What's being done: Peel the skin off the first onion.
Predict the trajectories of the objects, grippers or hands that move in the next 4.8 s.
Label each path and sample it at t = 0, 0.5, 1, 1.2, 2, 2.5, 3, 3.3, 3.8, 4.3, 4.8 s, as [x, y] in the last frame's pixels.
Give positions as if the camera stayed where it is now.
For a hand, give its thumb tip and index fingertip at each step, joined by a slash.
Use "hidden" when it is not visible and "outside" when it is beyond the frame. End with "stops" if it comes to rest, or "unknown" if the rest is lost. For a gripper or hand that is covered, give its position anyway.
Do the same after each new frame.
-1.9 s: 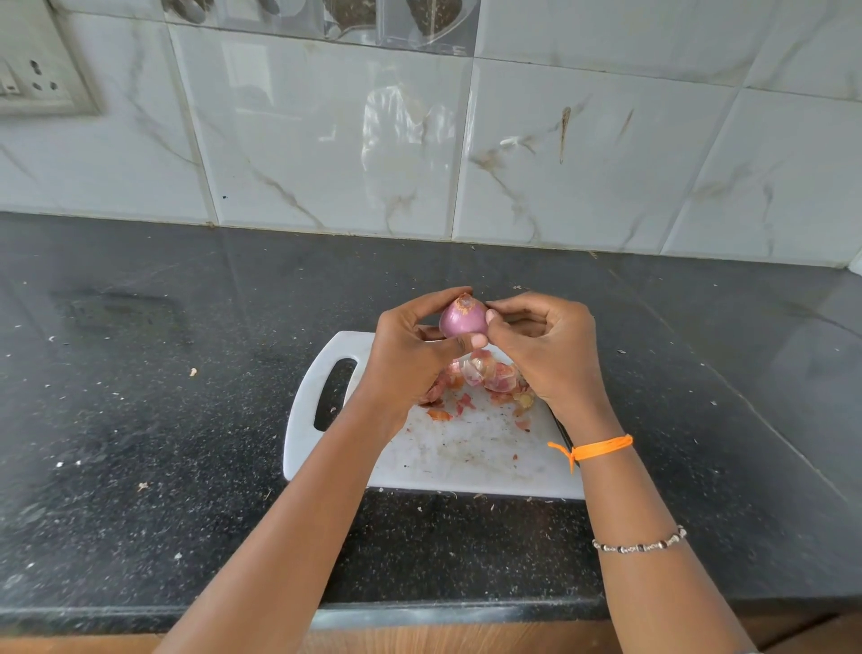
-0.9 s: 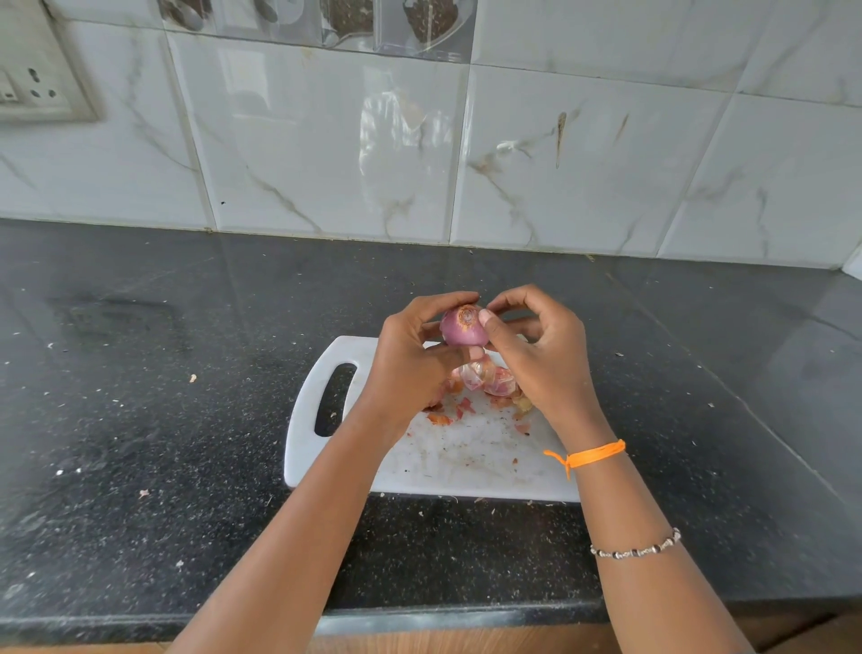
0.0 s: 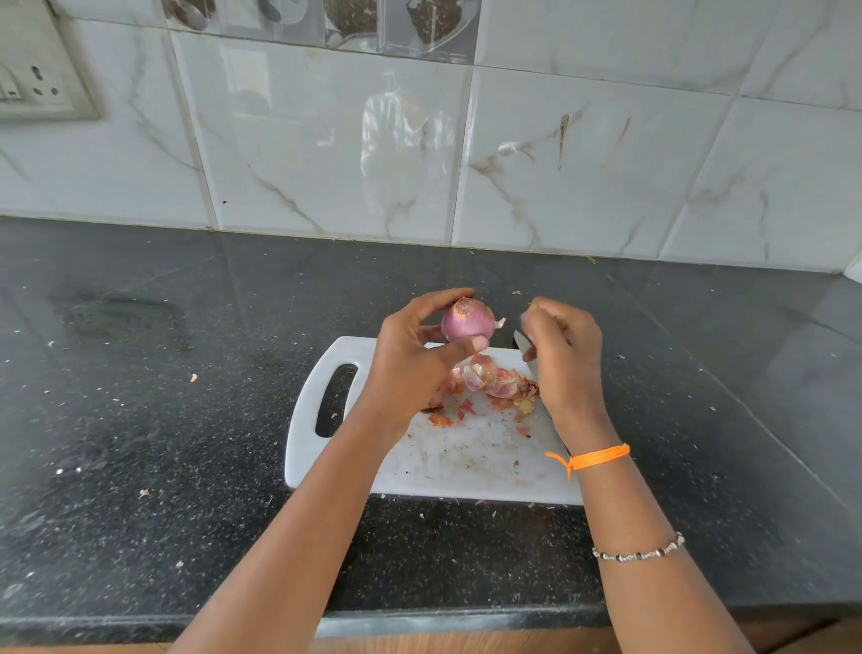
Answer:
small red onion: [469, 321] [467, 317] [459, 311] [459, 313] [454, 317] [453, 307] [467, 319] stops
left hand: [487, 340]/[475, 291] [485, 324]/[470, 297] [457, 302]/[458, 296] [448, 298]/[458, 300] [445, 294]/[461, 309] [462, 328]/[457, 281] [478, 342]/[477, 285] [481, 346]/[482, 292] [479, 340]/[479, 288] [481, 352]/[481, 298] [477, 353]/[470, 289]
right hand: [527, 315]/[535, 348] [501, 312]/[502, 318] [534, 348]/[512, 359] [519, 327]/[535, 354] [477, 322]/[474, 322] [501, 323]/[489, 318] [482, 312]/[493, 314] [483, 327]/[493, 323] [534, 317]/[533, 347] [485, 315]/[493, 317] [495, 305]/[499, 328]

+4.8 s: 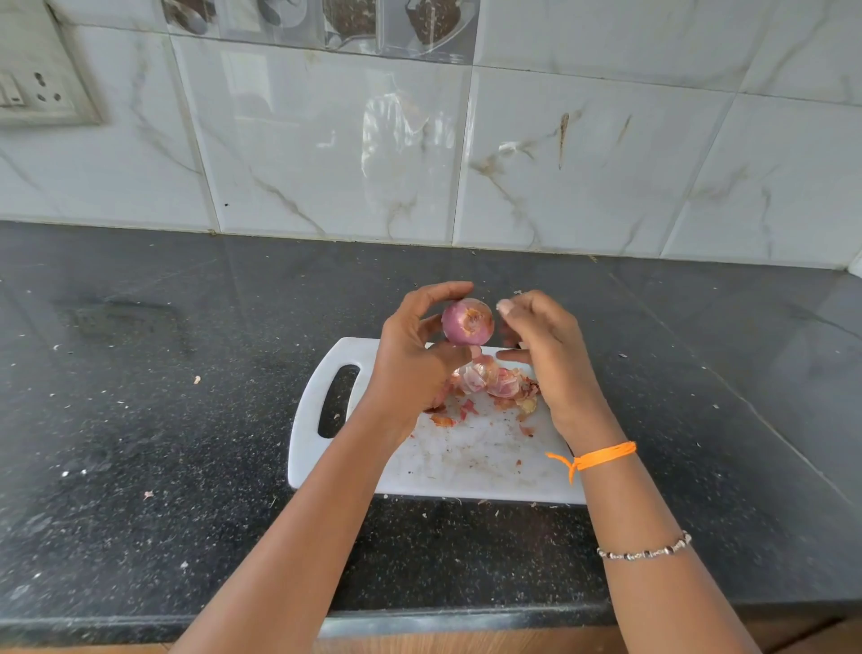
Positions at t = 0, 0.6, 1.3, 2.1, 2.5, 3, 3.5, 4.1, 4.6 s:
small red onion: [467, 322] [468, 314] [471, 318] [474, 320] [470, 325] [482, 329] stops
left hand: [478, 353]/[470, 289] [482, 324]/[473, 292] [489, 331]/[478, 293] [495, 339]/[473, 294] [491, 340]/[476, 299] [496, 354]/[490, 303] [486, 344]/[495, 302] [462, 351]/[486, 294] [472, 344]/[491, 300]
right hand: [496, 305]/[500, 328] [494, 311]/[486, 316] [511, 301]/[514, 321] [507, 304]/[499, 317] [488, 319]/[489, 312] [510, 312]/[505, 297] [512, 330]/[492, 316] [496, 323]/[489, 322] [505, 318]/[502, 317]

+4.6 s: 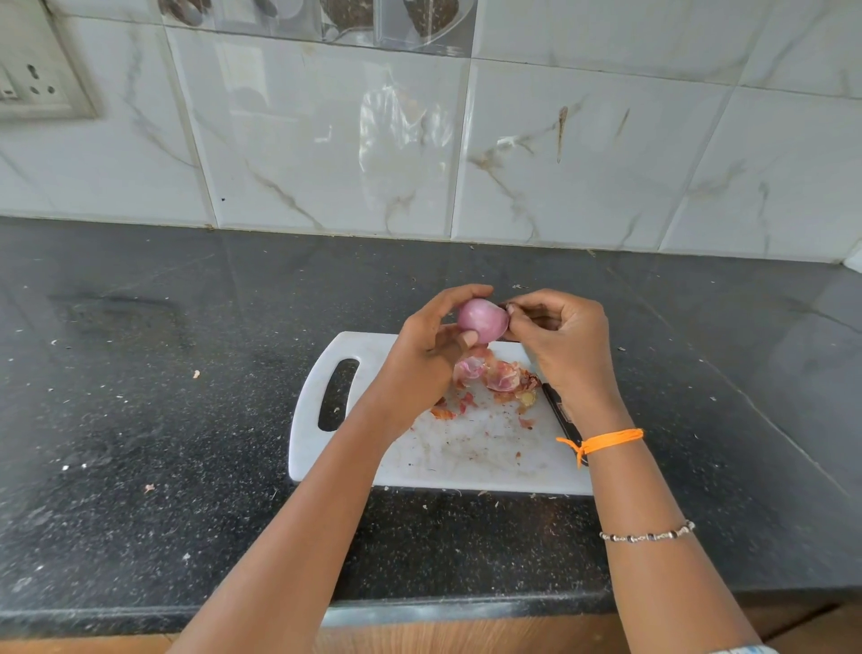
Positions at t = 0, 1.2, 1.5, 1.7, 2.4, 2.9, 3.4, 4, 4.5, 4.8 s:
small red onion: [482, 321] [463, 302] [459, 304] [463, 304] [449, 295] [467, 312] [466, 309] [469, 315] [470, 315] [480, 319]
left hand: [472, 338]/[491, 293] [470, 310]/[451, 290] [465, 304]/[457, 284] [478, 310]/[459, 285] [461, 304]/[438, 277] [480, 321]/[470, 290] [481, 316]/[470, 288] [479, 317]/[471, 292] [476, 311]/[474, 294] [486, 328]/[483, 295]
right hand: [505, 311]/[501, 310] [502, 299]/[495, 301] [474, 317]/[482, 297] [491, 305]/[490, 298] [467, 328]/[482, 324] [487, 309]/[483, 296] [483, 300]/[487, 291] [492, 300]/[493, 304] [492, 302]/[493, 299] [508, 303]/[513, 305]

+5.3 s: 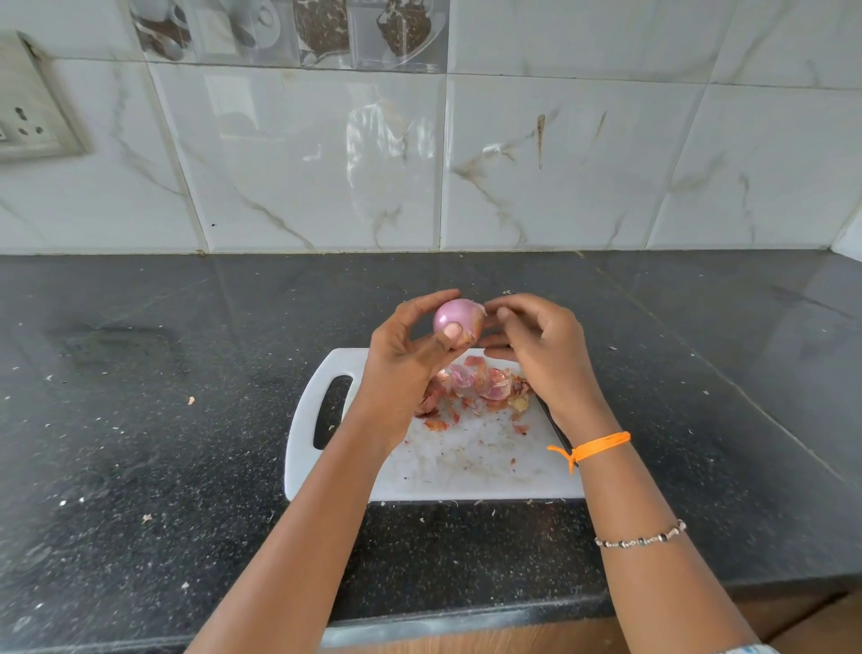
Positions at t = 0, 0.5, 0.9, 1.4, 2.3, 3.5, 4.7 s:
right hand: [504, 314]/[483, 313] [472, 322]/[473, 312] [499, 313]/[486, 310] [492, 309]/[491, 333] [491, 316]/[482, 317] [477, 312]/[475, 307] [482, 317]/[482, 313]

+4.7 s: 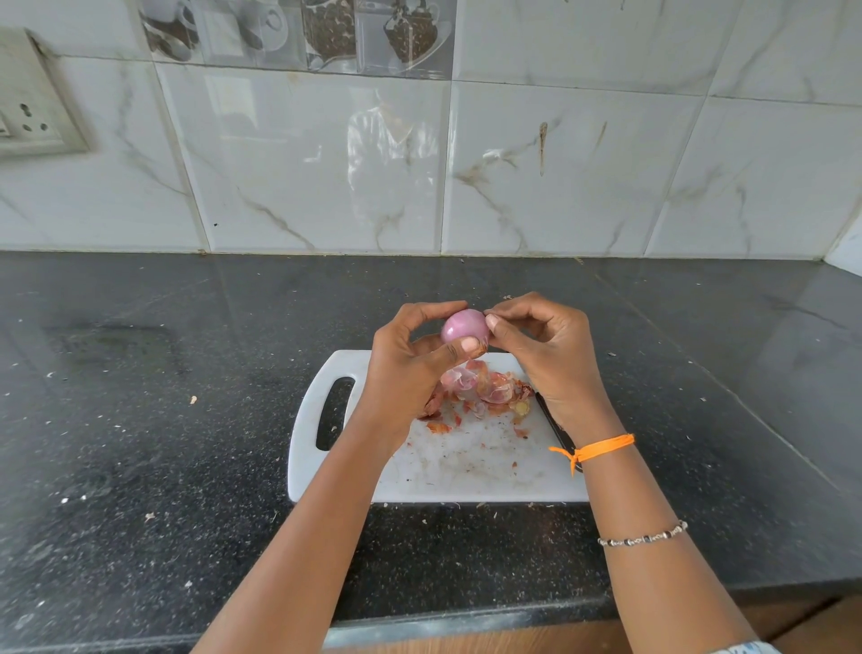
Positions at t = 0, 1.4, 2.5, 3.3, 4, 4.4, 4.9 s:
left hand: [479, 345]/[467, 307] [437, 311]/[463, 310] [446, 311]/[468, 311] [459, 322]/[472, 314] [466, 334]/[469, 306] [467, 333]/[471, 307] [474, 337]/[469, 299]
right hand: [486, 321]/[487, 318] [457, 353]/[464, 309] [477, 329]/[475, 326] [488, 330]/[486, 339] [480, 330]/[488, 326] [494, 328]/[491, 322] [483, 312]/[489, 317]

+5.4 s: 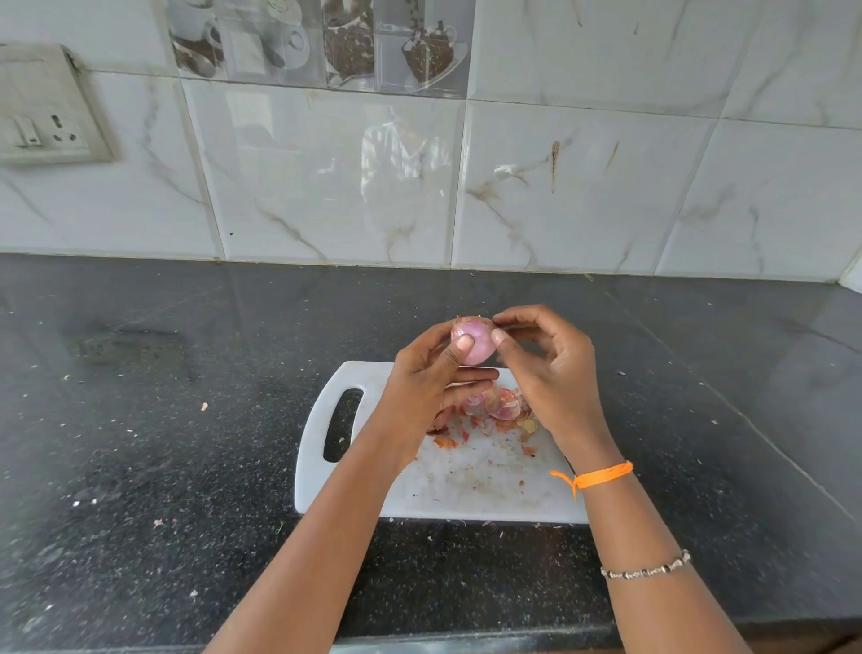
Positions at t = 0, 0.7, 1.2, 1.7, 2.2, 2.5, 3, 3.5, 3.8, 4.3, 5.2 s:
left hand: [469, 336]/[483, 327] [476, 344]/[484, 327] [477, 347]/[482, 332] [469, 338]/[481, 327] [462, 331]/[485, 318] [454, 329]/[490, 332] [461, 334]/[494, 339] [448, 326]/[485, 335] [444, 322]/[485, 342] [465, 338]/[469, 324] [479, 360]/[474, 329]
right hand: [493, 333]/[492, 325] [501, 327]/[499, 328] [496, 340]/[495, 332] [490, 327]/[498, 345] [510, 349]/[515, 350] [503, 331]/[495, 324] [498, 351]/[495, 333] [480, 341]/[476, 322] [482, 343]/[483, 336] [509, 336]/[508, 336] [488, 344]/[497, 332]

